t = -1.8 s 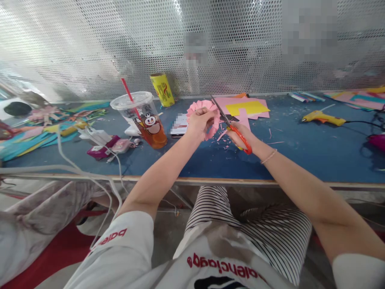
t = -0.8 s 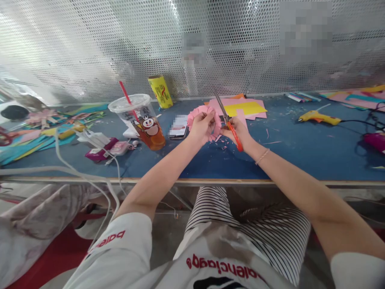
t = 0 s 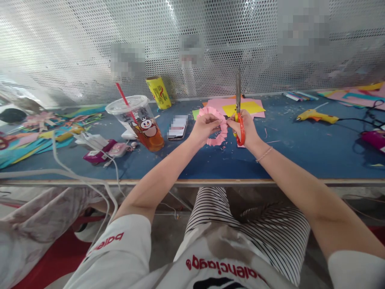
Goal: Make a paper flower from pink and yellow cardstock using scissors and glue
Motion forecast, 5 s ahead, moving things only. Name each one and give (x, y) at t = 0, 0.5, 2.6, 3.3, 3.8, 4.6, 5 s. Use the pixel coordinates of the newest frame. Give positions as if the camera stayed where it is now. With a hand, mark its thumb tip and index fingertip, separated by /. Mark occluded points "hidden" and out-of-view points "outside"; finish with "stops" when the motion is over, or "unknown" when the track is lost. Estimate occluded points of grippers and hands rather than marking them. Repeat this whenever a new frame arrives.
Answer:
pink paper petal ring: (212, 125) (209, 122) (205, 121) stops
red and yellow handled scissors: (239, 115) (231, 120) (227, 126) (227, 126) (227, 125) (229, 122) (230, 121)
left hand: (223, 120)/(219, 122) (216, 115)/(211, 118) (213, 114)/(209, 116) (212, 115)/(210, 116) (212, 116)/(210, 115) (213, 112)/(209, 117) (211, 110)/(209, 117)
right hand: (227, 121)/(235, 116) (223, 127)/(231, 124) (224, 135)/(224, 132) (224, 134)/(226, 133) (227, 133)/(230, 132) unknown

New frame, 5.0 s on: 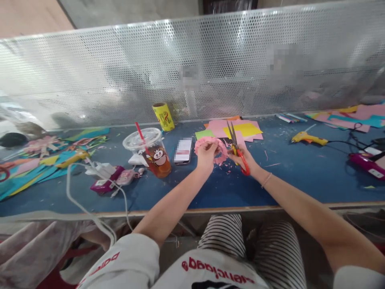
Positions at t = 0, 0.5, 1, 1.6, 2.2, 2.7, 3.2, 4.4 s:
pink paper petal ring: (212, 149) (226, 150) (224, 156) (221, 154) (218, 154) (213, 150) stops
left hand: (218, 140)/(216, 145) (233, 153)/(232, 146) (227, 151)/(226, 147) (230, 151)/(225, 153) (230, 149)/(226, 149) (223, 142)/(218, 147) stops

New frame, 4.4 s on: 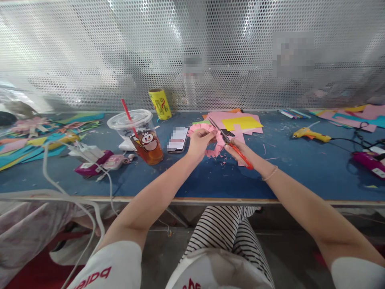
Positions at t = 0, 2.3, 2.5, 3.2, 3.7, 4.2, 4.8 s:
red and yellow handled scissors: (229, 142) (234, 136) (233, 138) (241, 132) (232, 140) (228, 143) (227, 143)
left hand: (218, 130)/(213, 137) (217, 129)/(212, 134) (219, 130)/(214, 135) (227, 139)/(222, 142) (215, 130)/(209, 136) (215, 130)/(211, 133) (216, 130)/(211, 134)
right hand: (222, 148)/(230, 149) (226, 142)/(235, 142) (223, 146)/(233, 142) (228, 139)/(237, 137) (223, 147)/(231, 145) (222, 149)/(229, 148) (220, 150)/(227, 150)

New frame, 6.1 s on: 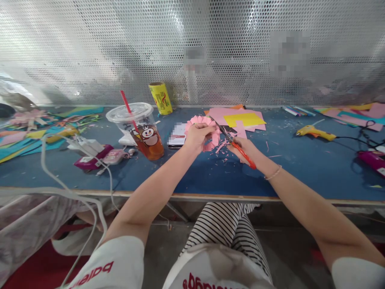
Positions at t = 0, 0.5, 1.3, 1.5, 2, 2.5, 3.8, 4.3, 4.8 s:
pink paper petal ring: (203, 131) (203, 131) (214, 137) (213, 137) (208, 131) (206, 131) (205, 131) (203, 129) (206, 130)
red and yellow handled scissors: (232, 140) (232, 139) (238, 132) (238, 132) (230, 138) (230, 139) (231, 139) (235, 136) hidden
left hand: (217, 127)/(211, 131) (217, 124)/(211, 129) (227, 133)/(224, 134) (228, 134)/(224, 136) (218, 122)/(211, 131) (218, 123)/(211, 132) (216, 127)/(213, 129) (217, 127)/(213, 131) (221, 124)/(216, 131)
right hand: (227, 147)/(235, 149) (225, 145)/(233, 145) (227, 141)/(234, 137) (226, 141)/(234, 137) (222, 144)/(230, 143) (223, 144)/(231, 145) (224, 145)/(232, 150) (227, 139)/(232, 147) unknown

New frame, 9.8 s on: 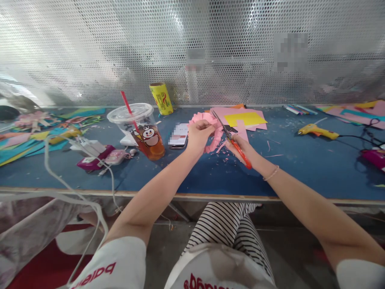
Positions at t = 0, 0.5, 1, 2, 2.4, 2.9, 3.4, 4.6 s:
pink paper petal ring: (206, 130) (206, 130) (206, 130) (211, 132) (213, 134) (220, 134) (224, 141) (226, 141)
red and yellow handled scissors: (231, 138) (231, 138) (231, 139) (235, 134) (235, 133) (243, 127) (247, 125) (249, 123)
left hand: (218, 125)/(212, 130) (218, 125)/(212, 130) (215, 127)/(213, 130) (224, 127)/(219, 130) (224, 129)/(220, 132) (221, 132)/(223, 129) (218, 134)/(216, 130) (215, 140)/(216, 136)

